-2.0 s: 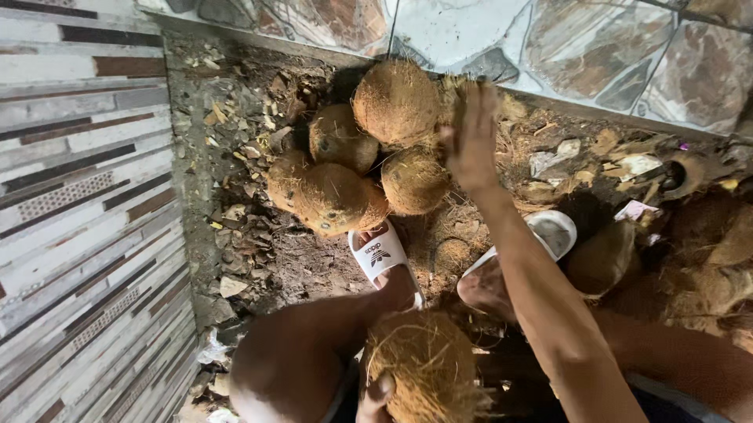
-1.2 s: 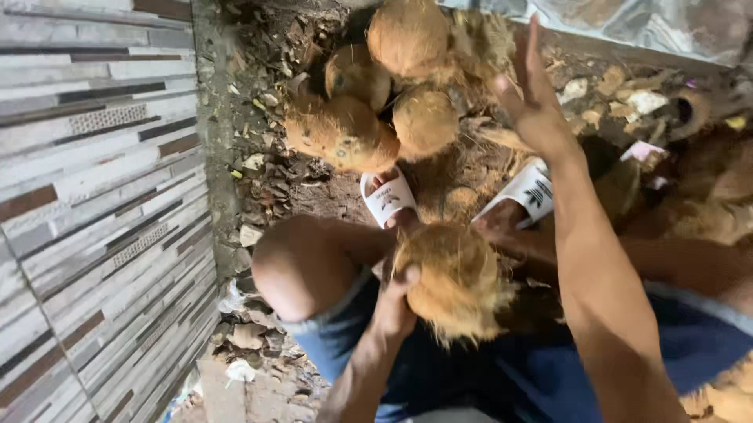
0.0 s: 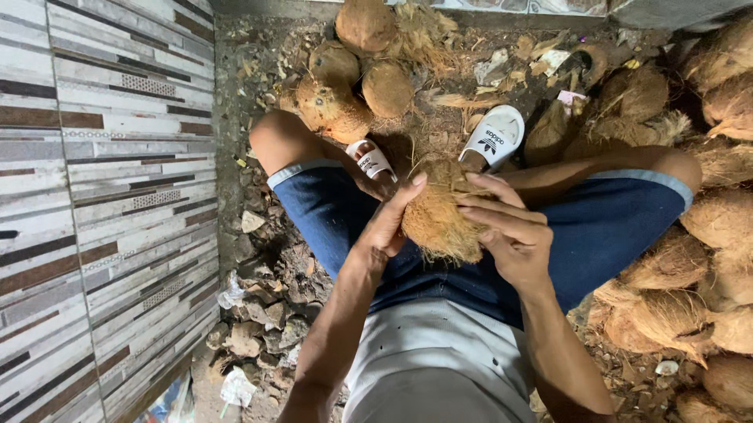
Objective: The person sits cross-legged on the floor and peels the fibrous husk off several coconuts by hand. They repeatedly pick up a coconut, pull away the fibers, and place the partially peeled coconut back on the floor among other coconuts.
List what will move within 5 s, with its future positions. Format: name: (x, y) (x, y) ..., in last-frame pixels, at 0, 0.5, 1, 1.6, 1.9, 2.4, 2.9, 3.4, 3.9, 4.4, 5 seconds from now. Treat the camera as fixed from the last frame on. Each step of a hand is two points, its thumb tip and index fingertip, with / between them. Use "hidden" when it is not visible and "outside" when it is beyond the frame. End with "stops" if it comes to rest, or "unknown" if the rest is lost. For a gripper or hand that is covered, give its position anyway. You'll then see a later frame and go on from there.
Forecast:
partly husked brown coconut: (445, 211) (465, 195) (446, 212) (451, 220) (447, 218) (447, 215) (441, 205) (450, 206) (453, 206) (442, 198) (449, 203)
left hand: (431, 180)/(426, 175) (414, 205)/(440, 178) (427, 176)/(441, 178) (441, 185)/(454, 185) (439, 174)/(452, 180) (436, 181)/(449, 182) (428, 174)/(437, 178) (436, 183)/(435, 178) (441, 188)/(437, 176) (423, 168)/(425, 162) (430, 176)/(446, 176)
right hand: (476, 240)/(461, 220) (517, 230)/(507, 233) (471, 247)/(470, 217) (477, 211)/(466, 213) (474, 212)/(461, 207) (478, 190)/(466, 200) (460, 216)/(451, 206) (502, 185)/(485, 199) (494, 210)/(470, 217) (506, 231)/(462, 198) (490, 184)/(470, 202)

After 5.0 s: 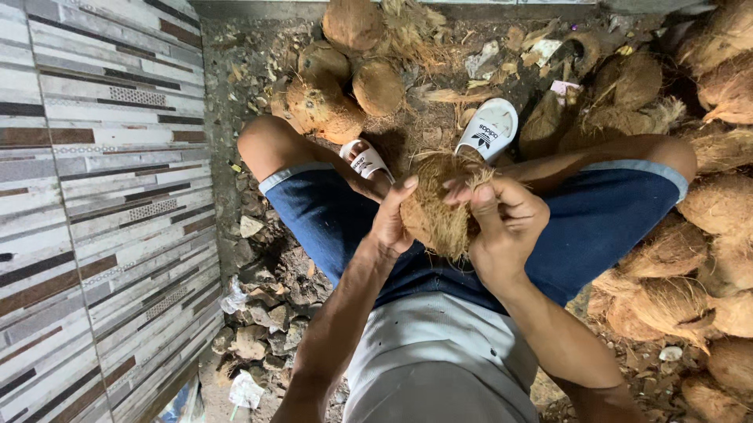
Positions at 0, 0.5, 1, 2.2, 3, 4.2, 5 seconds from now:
partly husked brown coconut: (441, 203) (438, 218) (449, 213) (448, 214) (445, 225) (438, 212) (434, 192)
left hand: (422, 177)/(438, 175) (428, 179)/(441, 186) (435, 152)/(438, 170) (469, 183)/(458, 171) (460, 191)/(448, 207) (446, 168)/(425, 216) (454, 150)/(457, 156)
right hand: (479, 186)/(460, 204) (455, 231)/(438, 241) (512, 189)/(493, 207) (519, 184)/(489, 213) (516, 200)/(498, 228) (483, 188)/(462, 210) (498, 190)/(478, 214)

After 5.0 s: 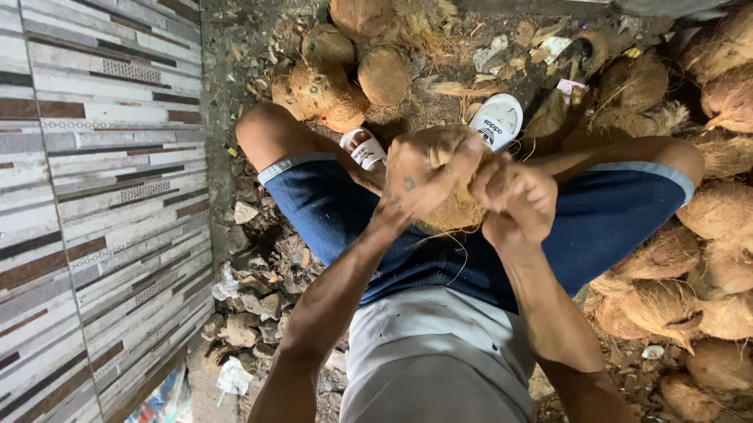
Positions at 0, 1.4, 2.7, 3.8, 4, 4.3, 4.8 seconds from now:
partly husked brown coconut: (451, 186) (449, 170) (455, 185) (452, 210) (454, 208) (459, 192) (450, 187)
left hand: (477, 143)/(476, 149) (411, 157)/(422, 157) (428, 125)/(421, 137) (455, 139)/(439, 160) (464, 146)/(441, 162) (482, 157)/(446, 164) (442, 129)/(449, 175)
right hand: (517, 186)/(492, 210) (517, 185)/(488, 162) (556, 160)/(529, 187) (508, 192)/(492, 226) (529, 187)/(505, 226) (511, 169)/(492, 204) (473, 173)/(445, 178)

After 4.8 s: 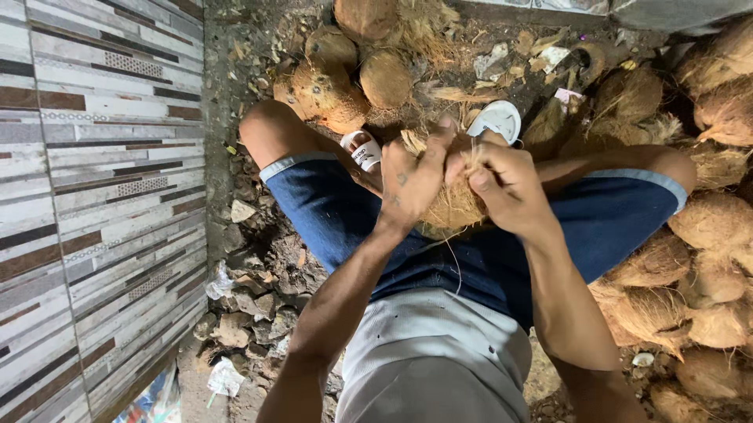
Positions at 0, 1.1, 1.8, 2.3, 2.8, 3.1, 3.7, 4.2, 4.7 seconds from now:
partly husked brown coconut: (451, 188) (466, 183) (482, 177) (437, 182) (439, 198) (440, 199) (449, 196) (465, 184) (441, 187)
left hand: (444, 130)/(449, 176) (415, 143)/(464, 156) (381, 156)/(426, 129) (399, 159)/(425, 158) (407, 182)/(417, 175) (405, 188)/(412, 173) (399, 157)/(434, 176) (451, 171)/(429, 132) (419, 173)/(414, 151)
right hand: (474, 173)/(446, 178) (582, 152)/(561, 186) (498, 214)/(541, 104) (517, 200)/(503, 156) (492, 226)/(494, 208) (499, 202)/(500, 198) (493, 185)/(485, 193) (520, 189)/(496, 196) (457, 225)/(445, 197)

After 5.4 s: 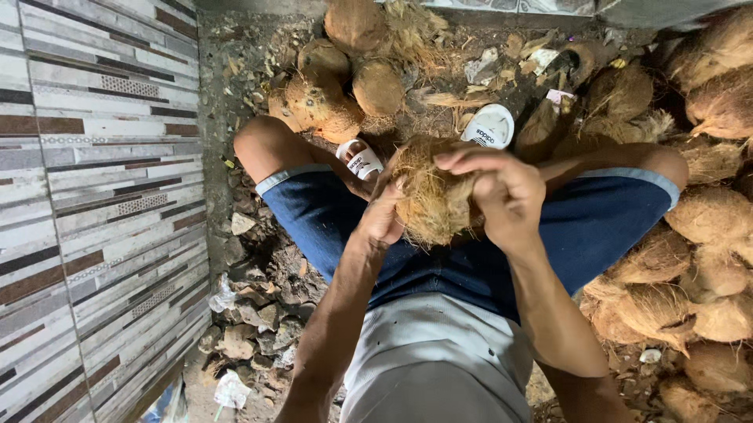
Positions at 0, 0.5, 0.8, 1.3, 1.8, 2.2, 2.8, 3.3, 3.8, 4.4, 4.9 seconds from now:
partly husked brown coconut: (433, 189) (433, 188) (428, 183) (408, 167) (417, 169) (435, 251) (424, 219) (434, 154) (468, 176) (436, 189) (433, 199)
left hand: (427, 178)/(418, 139) (410, 184)/(414, 165) (393, 175)/(410, 166) (376, 155)/(388, 155) (389, 155)/(406, 155) (400, 237)/(394, 221) (399, 232)/(393, 207) (401, 152)/(409, 150) (368, 159)/(416, 148) (391, 176)/(416, 169) (399, 184)/(414, 173)
right hand: (483, 187)/(459, 178) (450, 182)/(443, 193) (522, 140)/(498, 150) (492, 90)/(496, 79) (456, 90)/(462, 78) (426, 40)/(458, 30) (445, 31)/(451, 22) (460, 178)/(481, 112) (474, 219)/(504, 150) (480, 224)/(472, 193) (471, 211)/(470, 203)

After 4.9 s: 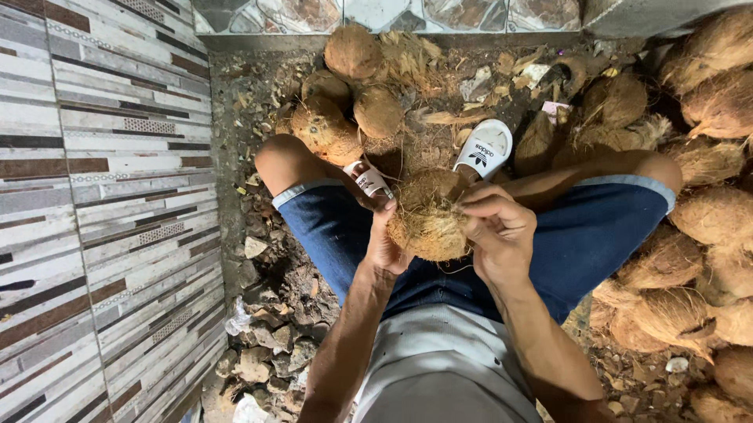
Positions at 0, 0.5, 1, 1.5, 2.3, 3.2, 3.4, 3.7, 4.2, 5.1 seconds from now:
partly husked brown coconut: (432, 215) (447, 213) (445, 213) (435, 208) (432, 209) (433, 209) (433, 206) (429, 201) (421, 189) (439, 184)
left hand: (400, 203)/(414, 192) (388, 178)/(423, 192) (432, 197)/(431, 189) (394, 177)/(427, 182) (404, 195)/(413, 188) (409, 199)/(402, 189) (407, 195)/(407, 186) (397, 186)/(418, 179) (382, 176)/(421, 179) (407, 179)/(425, 168)
right hand: (468, 225)/(466, 217) (474, 210)/(468, 214) (468, 217)/(459, 228) (460, 218)/(445, 230) (478, 255)/(452, 218) (470, 236)/(454, 212) (446, 251)/(444, 220) (450, 227)/(451, 226) (453, 226)/(458, 215) (504, 185)/(492, 186)

